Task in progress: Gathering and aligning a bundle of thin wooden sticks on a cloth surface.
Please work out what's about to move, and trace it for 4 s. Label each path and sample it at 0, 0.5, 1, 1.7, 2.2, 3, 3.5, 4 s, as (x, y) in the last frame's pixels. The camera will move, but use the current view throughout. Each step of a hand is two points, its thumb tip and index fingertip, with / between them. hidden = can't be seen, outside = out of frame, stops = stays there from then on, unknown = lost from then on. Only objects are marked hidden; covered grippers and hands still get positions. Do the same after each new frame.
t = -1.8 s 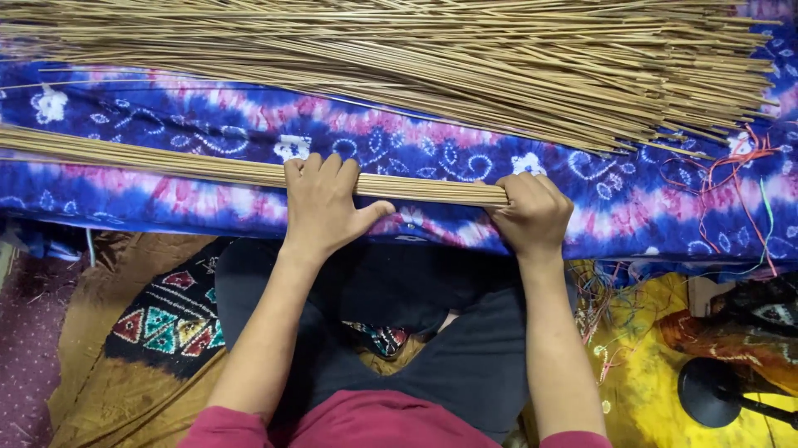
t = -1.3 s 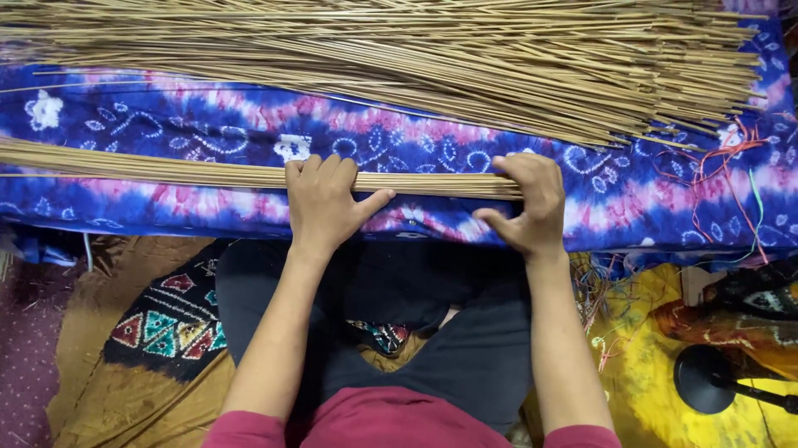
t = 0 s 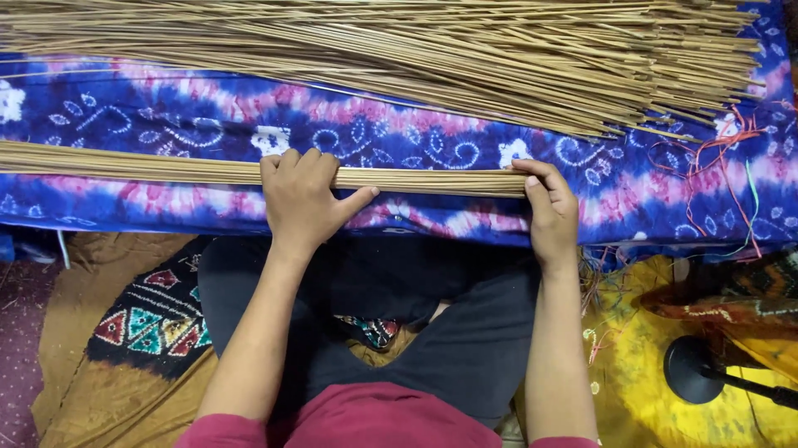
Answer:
left hand: (382, 187)/(333, 175) (383, 187)/(335, 176) (384, 186)/(336, 174) (385, 188)/(336, 174) (385, 189)/(338, 176) (384, 190)/(339, 175) (383, 188)/(345, 169) (377, 183)/(350, 159)
right hand: (526, 180)/(511, 164) (522, 184)/(524, 167) (517, 181)/(517, 176) (524, 178)/(527, 186) (578, 144)/(522, 117) (440, 198)/(441, 166) (444, 194)/(456, 168) (446, 191)/(455, 154)

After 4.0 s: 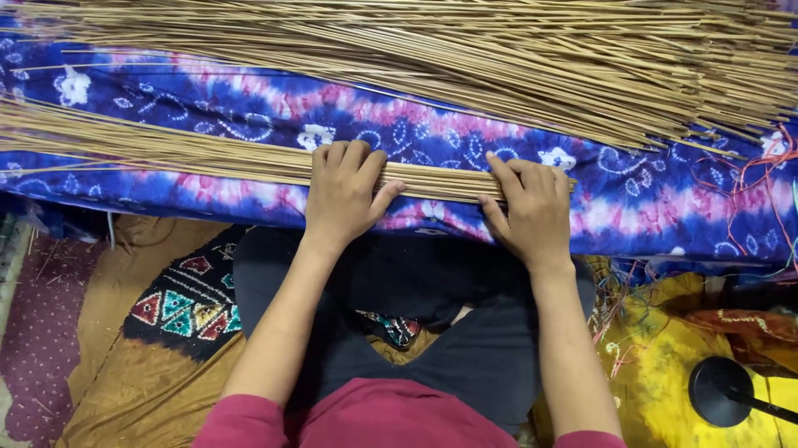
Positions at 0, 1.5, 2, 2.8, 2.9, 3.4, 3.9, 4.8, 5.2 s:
bundle of thin wooden sticks: (297, 165) (283, 174) stops
single thin wooden stick: hidden (361, 119) (350, 198) (314, 250) (351, 230) (481, 235) (432, 222) (266, 217) (375, 216)
left hand: (408, 181)/(382, 157) (372, 128)/(358, 121) (308, 186)/(301, 190) (383, 247)/(373, 248) (321, 229)/(311, 234) (326, 229)/(319, 235) (319, 215)/(319, 222) (354, 217)/(346, 217) (352, 209)/(348, 215)
right hand: (475, 193)/(486, 156) (542, 135)/(542, 127) (527, 211)/(515, 206) (424, 249)/(412, 254) (492, 235)/(476, 242) (469, 234)/(466, 238) (480, 228)/(473, 227) (471, 226)/(467, 223) (479, 226)/(475, 230)

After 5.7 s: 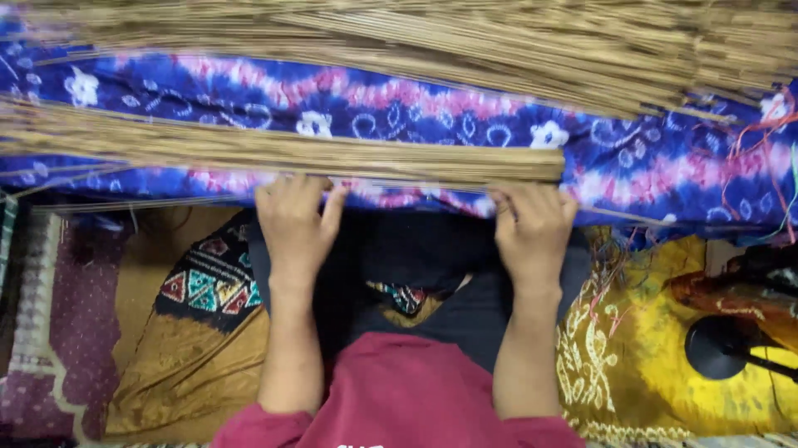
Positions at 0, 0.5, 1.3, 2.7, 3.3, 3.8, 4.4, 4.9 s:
bundle of thin wooden sticks: (284, 151) (284, 151) (284, 151) (284, 151) (284, 151) (288, 167) stops
single thin wooden stick: (349, 185) (265, 201) (319, 200) (285, 199) (280, 180) hidden hidden hidden
left hand: (345, 188)/(330, 190) (394, 199)/(381, 206) (397, 202)/(383, 202) (372, 197)/(365, 197) (348, 179)/(337, 179) (362, 175)/(354, 168) (381, 201)/(361, 166) (380, 200)/(359, 169)
right hand: (492, 192)/(493, 195) (457, 205)/(456, 206) (479, 210)/(481, 212) (465, 200)/(464, 200) (505, 191)/(500, 189) (520, 180)/(520, 179) (499, 217)/(512, 175) (496, 229)/(513, 205)

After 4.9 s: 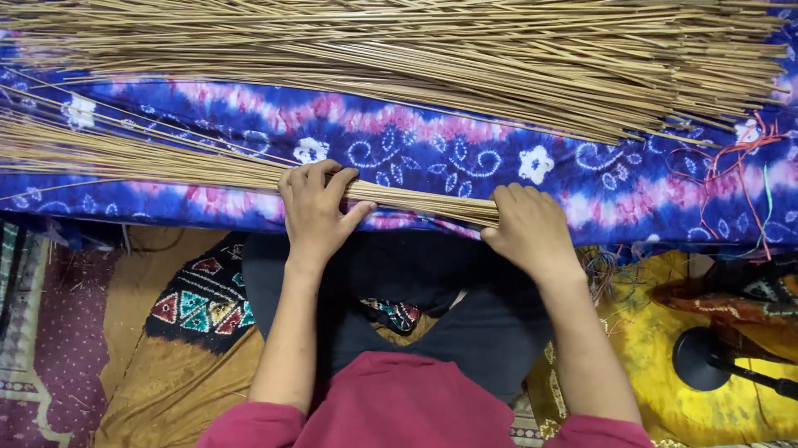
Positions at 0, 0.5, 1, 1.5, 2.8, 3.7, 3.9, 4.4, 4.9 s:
left hand: (375, 204)/(355, 175) (376, 206)/(354, 174) (349, 193)/(341, 188) (324, 174)/(315, 186) (362, 184)/(365, 192) (322, 163)/(311, 181) (349, 199)/(331, 177) (349, 188)/(335, 176) (319, 192)/(319, 191)
right hand: (487, 231)/(503, 207) (485, 238)/(504, 218) (507, 217)/(515, 196) (539, 208)/(525, 170) (489, 216)/(499, 194) (507, 202)/(528, 191) (527, 196)/(537, 187) (541, 195)/(542, 204) (504, 204)/(528, 201)

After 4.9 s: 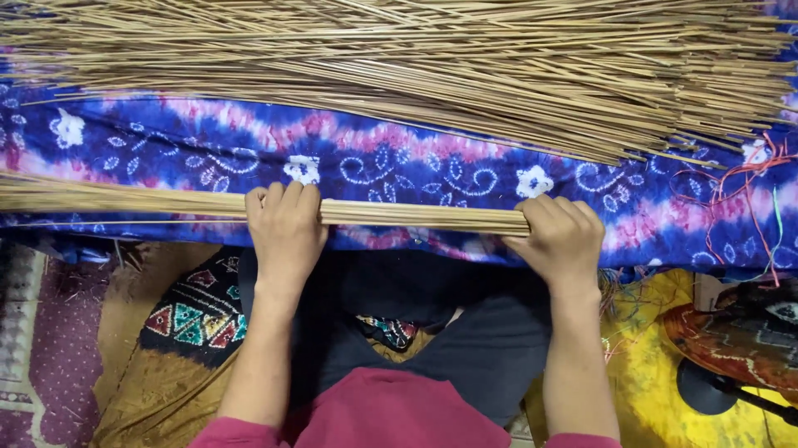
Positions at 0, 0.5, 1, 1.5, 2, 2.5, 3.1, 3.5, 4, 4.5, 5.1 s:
left hand: (314, 206)/(314, 205) (312, 190)/(307, 209) (305, 190)/(296, 210) (332, 186)/(326, 208) (341, 184)/(329, 210) (366, 214)/(344, 188) (372, 214)/(347, 184) (369, 213)/(346, 178) (362, 219)/(337, 178) (348, 199)/(334, 183) (363, 147)/(358, 135)
right hand: (500, 220)/(524, 218) (486, 250)/(504, 202) (666, 211)/(585, 168) (597, 207)/(523, 187) (488, 256)/(500, 216) (496, 226)/(520, 211) (478, 225)/(501, 191) (506, 211)/(508, 187) (523, 202)/(519, 185) (503, 167)/(503, 152) (511, 169)/(512, 164)

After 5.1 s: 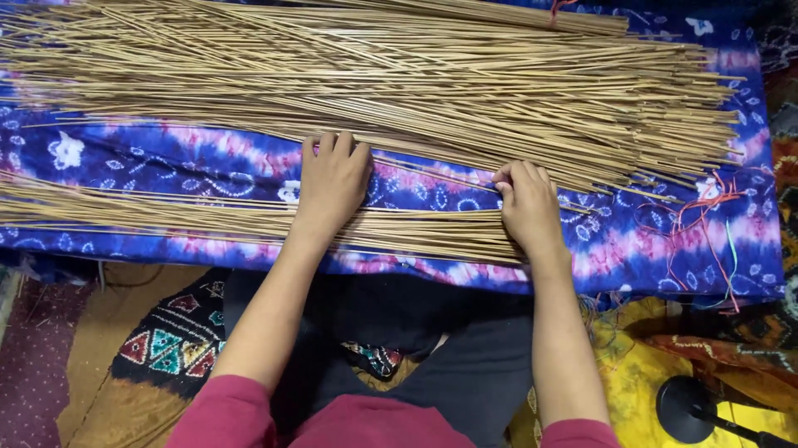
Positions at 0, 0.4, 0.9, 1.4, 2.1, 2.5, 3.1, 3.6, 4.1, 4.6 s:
single thin wooden stick: (343, 153) (346, 160) (362, 239) (366, 231) (356, 228) (329, 228) (319, 249) (349, 238) (304, 237) (439, 242)
single thin wooden stick: (330, 144) (360, 145) stops
left hand: (367, 167)/(363, 156) (352, 164)/(335, 162) (290, 222)/(275, 229) (307, 221)/(292, 221) (329, 225)/(306, 231) (328, 224)/(312, 229) (395, 241)/(389, 244) (369, 237)/(364, 237) (344, 233)/(333, 233) (326, 234)/(316, 239)
right hand: (498, 186)/(499, 182) (550, 193)/(535, 185) (532, 237)/(520, 225) (526, 247)/(506, 231) (497, 231)/(493, 233) (499, 233)/(504, 234) (435, 242)/(432, 243) (464, 242)/(464, 246) (497, 236)/(503, 239) (500, 242)/(493, 244)

